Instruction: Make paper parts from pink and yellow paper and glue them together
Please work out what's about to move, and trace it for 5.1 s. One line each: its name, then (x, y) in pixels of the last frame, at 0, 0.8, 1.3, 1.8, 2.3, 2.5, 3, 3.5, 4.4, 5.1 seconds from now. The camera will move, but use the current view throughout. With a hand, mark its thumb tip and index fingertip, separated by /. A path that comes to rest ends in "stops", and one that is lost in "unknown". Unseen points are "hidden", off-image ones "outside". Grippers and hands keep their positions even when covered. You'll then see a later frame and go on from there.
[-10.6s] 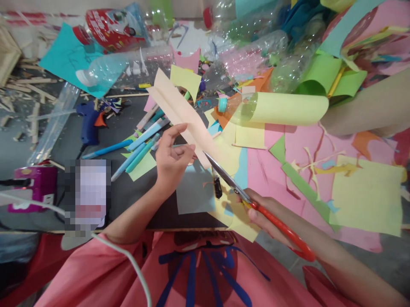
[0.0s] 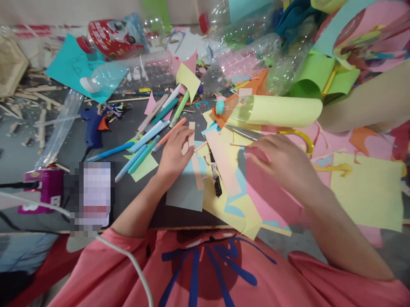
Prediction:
wide pale pink paper strip: (223, 162) (209, 154) (199, 150) (187, 138) (202, 137) (205, 148) (205, 162) (202, 166) stops
narrow pale pink paper strip: (195, 159) (194, 136) stops
left hand: (191, 148)/(196, 135) (204, 149)/(197, 156) (193, 133)/(188, 150) (182, 129)/(182, 141) (187, 141)/(188, 141) (171, 131)/(188, 150) (207, 155)/(193, 166) (204, 152)/(196, 160) (206, 154)/(197, 162) (204, 156)/(198, 163)
right hand: (248, 152)/(249, 153) (202, 152)/(216, 160) (214, 153)/(203, 147) (211, 158)/(212, 159) (221, 141)/(228, 127) (222, 141)/(226, 131) (206, 151)/(210, 136) (211, 146)/(209, 138) (207, 151)/(208, 140) (209, 146)/(211, 139)

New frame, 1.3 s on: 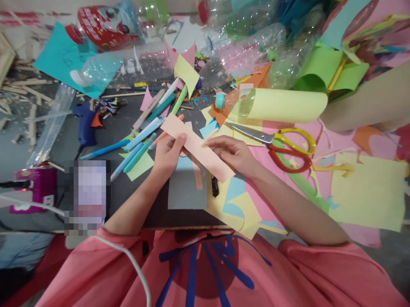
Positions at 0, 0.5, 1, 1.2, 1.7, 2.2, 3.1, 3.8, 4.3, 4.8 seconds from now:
wide pale pink paper strip: (197, 148) (184, 137) (200, 135) (203, 147) (203, 161) (200, 165) stops
left hand: (190, 131)/(186, 148) (179, 126)/(180, 140) (184, 139)/(186, 140) (167, 129)/(185, 149) (205, 155)/(191, 165) (202, 151)/(194, 159) (204, 153)/(195, 161) (202, 155)/(196, 163) stops
right hand: (213, 152)/(201, 146) (209, 157)/(210, 159) (219, 140)/(227, 125) (221, 140)/(225, 129) (204, 150)/(208, 134) (210, 145)/(207, 137) (205, 150)/(207, 139) (208, 145)/(209, 137) stops

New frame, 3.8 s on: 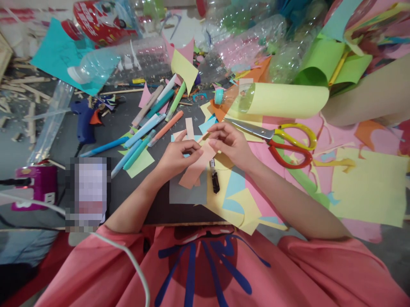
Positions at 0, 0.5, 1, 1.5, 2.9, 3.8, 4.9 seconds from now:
wide pale pink paper strip: (198, 164) (199, 163) (199, 164) (200, 163) (206, 171) (204, 171) (202, 163)
left hand: (201, 152)/(195, 159) (201, 152)/(196, 158) (202, 153)/(196, 159) (202, 154)/(196, 159) (206, 150)/(197, 158) (202, 151)/(199, 156) (199, 139)/(191, 147)
right hand: (206, 141)/(208, 133) (205, 143)/(209, 133) (205, 142)/(209, 133) (206, 141)/(212, 133) (202, 151)/(203, 142) (202, 151)/(207, 155) (200, 163)/(191, 141)

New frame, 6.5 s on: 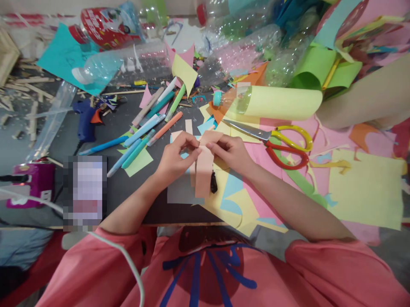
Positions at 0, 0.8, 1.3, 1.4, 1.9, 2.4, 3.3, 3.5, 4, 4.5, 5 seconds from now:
red and yellow scissors: (268, 137) (268, 137) (268, 137) (268, 137) (270, 138) (277, 151) (253, 155) (253, 155) (254, 157) (266, 146) hidden
wide pale pink paper strip: (204, 166) (200, 163) (196, 162) (196, 162) (199, 167) (199, 165) (201, 168) (201, 168) (201, 169) (193, 167) (194, 167)
left hand: (201, 151)/(193, 149) (198, 148)/(203, 146) (194, 146)/(197, 145) (192, 145)/(198, 144) (196, 150)/(206, 141) (195, 151)/(204, 138) (199, 157)/(210, 142) (200, 157)/(210, 142) (200, 157)/(210, 142) (195, 151)/(204, 134) (196, 150)/(204, 130)
right hand: (203, 143)/(214, 155) (204, 140)/(211, 154) (210, 148)/(211, 154) (231, 152)/(226, 148) (283, 149)/(266, 131) (267, 161)/(272, 150) (244, 169)/(249, 156) (243, 169)/(250, 159) (247, 166)/(251, 161) (260, 155)/(261, 143) unknown

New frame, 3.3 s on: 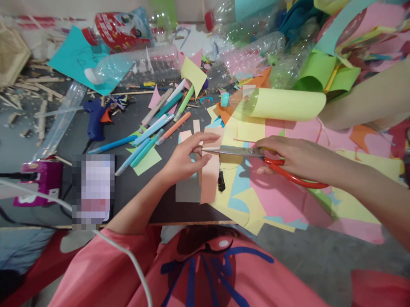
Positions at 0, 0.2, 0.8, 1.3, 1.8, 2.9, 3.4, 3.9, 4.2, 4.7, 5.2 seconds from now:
red and yellow scissors: (261, 153) (262, 153) (264, 155) (273, 144) hidden (285, 139) stops
wide pale pink paper strip: (210, 166) (211, 166) (210, 166) (202, 166) (202, 166) (195, 155) (194, 153) (197, 153) (199, 153) (200, 144) (205, 150)
plastic bottle wrapped in yellow paper: (274, 102) (274, 102) (274, 102) (274, 102) (274, 102) (262, 105) (243, 115) (257, 103) (271, 110) (269, 108) (265, 109)
left hand: (208, 155)/(220, 140) (209, 155)/(220, 141) (209, 155)/(220, 140) (204, 149)/(213, 133) (205, 149)/(213, 129) (193, 135)/(198, 131) (197, 133)/(194, 119) (199, 132)/(193, 120) (205, 137)/(201, 124) (189, 128)/(186, 107) (203, 135)/(195, 128)
right hand: (252, 167)/(255, 155) (251, 167)/(257, 158) (255, 164)/(258, 160) (267, 154)/(267, 143) unknown

